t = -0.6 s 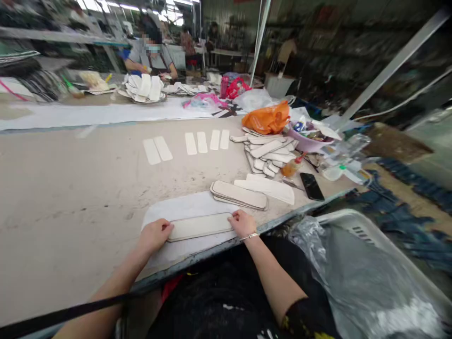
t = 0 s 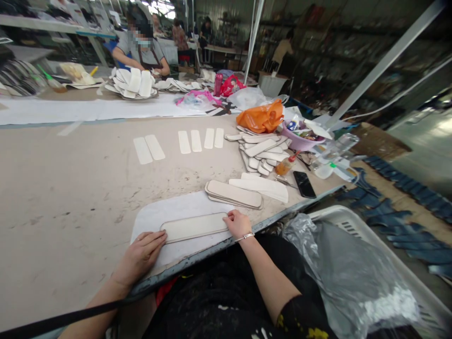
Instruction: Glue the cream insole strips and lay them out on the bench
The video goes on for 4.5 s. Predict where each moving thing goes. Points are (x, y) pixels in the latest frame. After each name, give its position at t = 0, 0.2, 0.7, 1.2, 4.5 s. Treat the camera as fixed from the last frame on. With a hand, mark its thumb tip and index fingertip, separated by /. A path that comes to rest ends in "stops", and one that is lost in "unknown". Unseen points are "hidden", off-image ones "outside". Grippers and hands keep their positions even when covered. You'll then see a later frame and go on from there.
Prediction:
cream insole strip: (195, 226) (193, 227) (191, 226) (272, 146) (272, 146)
beige dark-edged insole base: (195, 229) (193, 229) (191, 228) (272, 147) (272, 147)
right hand: (225, 218)/(227, 217) (226, 217)/(226, 216) (229, 215)/(229, 215) (171, 253)/(176, 226) (244, 205)/(244, 200)

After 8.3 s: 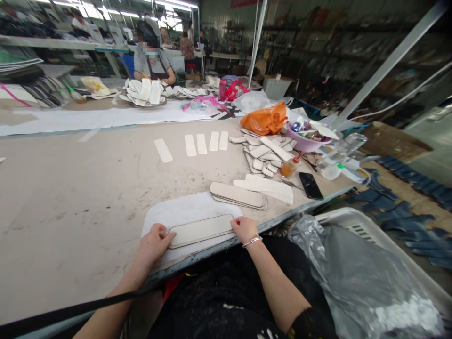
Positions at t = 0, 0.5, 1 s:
left hand: (172, 232)/(167, 232) (167, 251)/(173, 243) (169, 249)/(174, 243)

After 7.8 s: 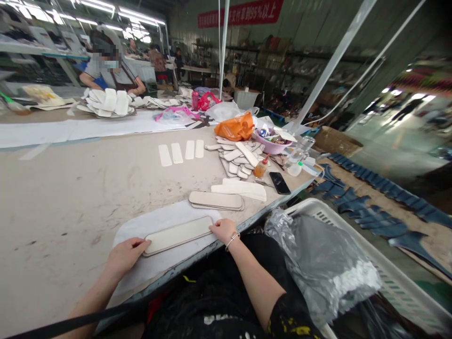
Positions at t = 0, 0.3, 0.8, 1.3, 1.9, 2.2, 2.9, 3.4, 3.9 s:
cream insole strip: (179, 234) (180, 233) (181, 233) (181, 233) (181, 232) (180, 232) (183, 231) (183, 231) (191, 234)
beige dark-edged insole base: (179, 237) (179, 237) (179, 237) (179, 237) (181, 235) (181, 234) (183, 234) (183, 234) (191, 236)
left hand: (149, 240)/(147, 246) (149, 240)/(147, 246) (148, 240)/(145, 248) (149, 239)/(145, 243) (141, 249)/(144, 238) (177, 255)/(178, 234) (164, 259)/(165, 235) (163, 258)/(164, 234) (156, 253)/(153, 231)
right hand: (212, 227)/(213, 230) (212, 227)/(214, 232) (212, 228)/(213, 232) (212, 228)/(213, 232) (211, 228)/(214, 233) (211, 228)/(214, 233) (165, 251)/(170, 226) (200, 233)/(207, 215) (216, 207)/(215, 206)

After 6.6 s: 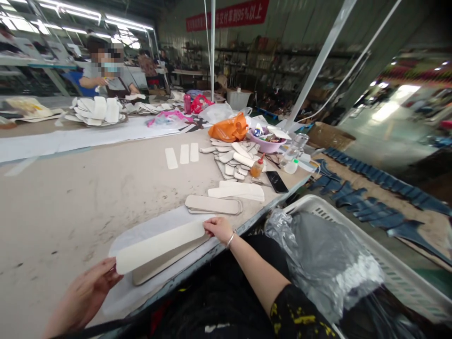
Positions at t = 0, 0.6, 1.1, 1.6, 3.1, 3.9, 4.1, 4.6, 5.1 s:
cream insole strip: (162, 245) (170, 252) (172, 251) (172, 252) stops
left hand: (114, 257)/(122, 261) (139, 266)/(134, 273) (138, 265)/(136, 277) (138, 268)/(134, 281) (141, 290)/(142, 285) (140, 292)/(143, 285) stops
right hand: (200, 222)/(202, 228) (205, 229)/(206, 232) (205, 230)/(207, 234) (206, 231)/(208, 234) (206, 232)/(207, 233) (207, 233)/(207, 233) (207, 233)/(207, 233) (198, 233)/(200, 216) (183, 258)/(191, 233)

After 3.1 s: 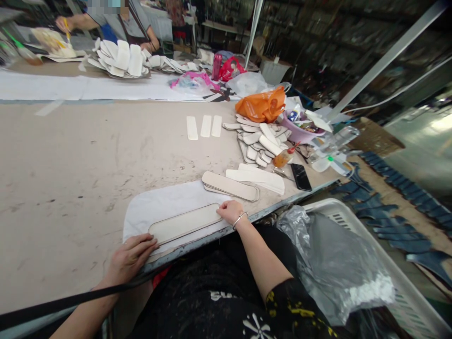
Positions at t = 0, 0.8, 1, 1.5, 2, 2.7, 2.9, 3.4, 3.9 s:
left hand: (155, 249)/(155, 244) (154, 250)/(156, 244) (155, 249)/(157, 244) (155, 250)/(157, 244) (156, 250)/(158, 243) (207, 250)/(210, 229) (208, 249)/(207, 222) (167, 243)/(169, 220) (166, 242)/(169, 219)
right hand: (219, 211)/(219, 213) (220, 212)/(219, 212) (220, 213)/(220, 212) (214, 211)/(217, 195) (195, 231)/(205, 209) (209, 225)/(215, 207) (208, 226)/(215, 208) (205, 228)/(215, 207) (202, 226)/(211, 205)

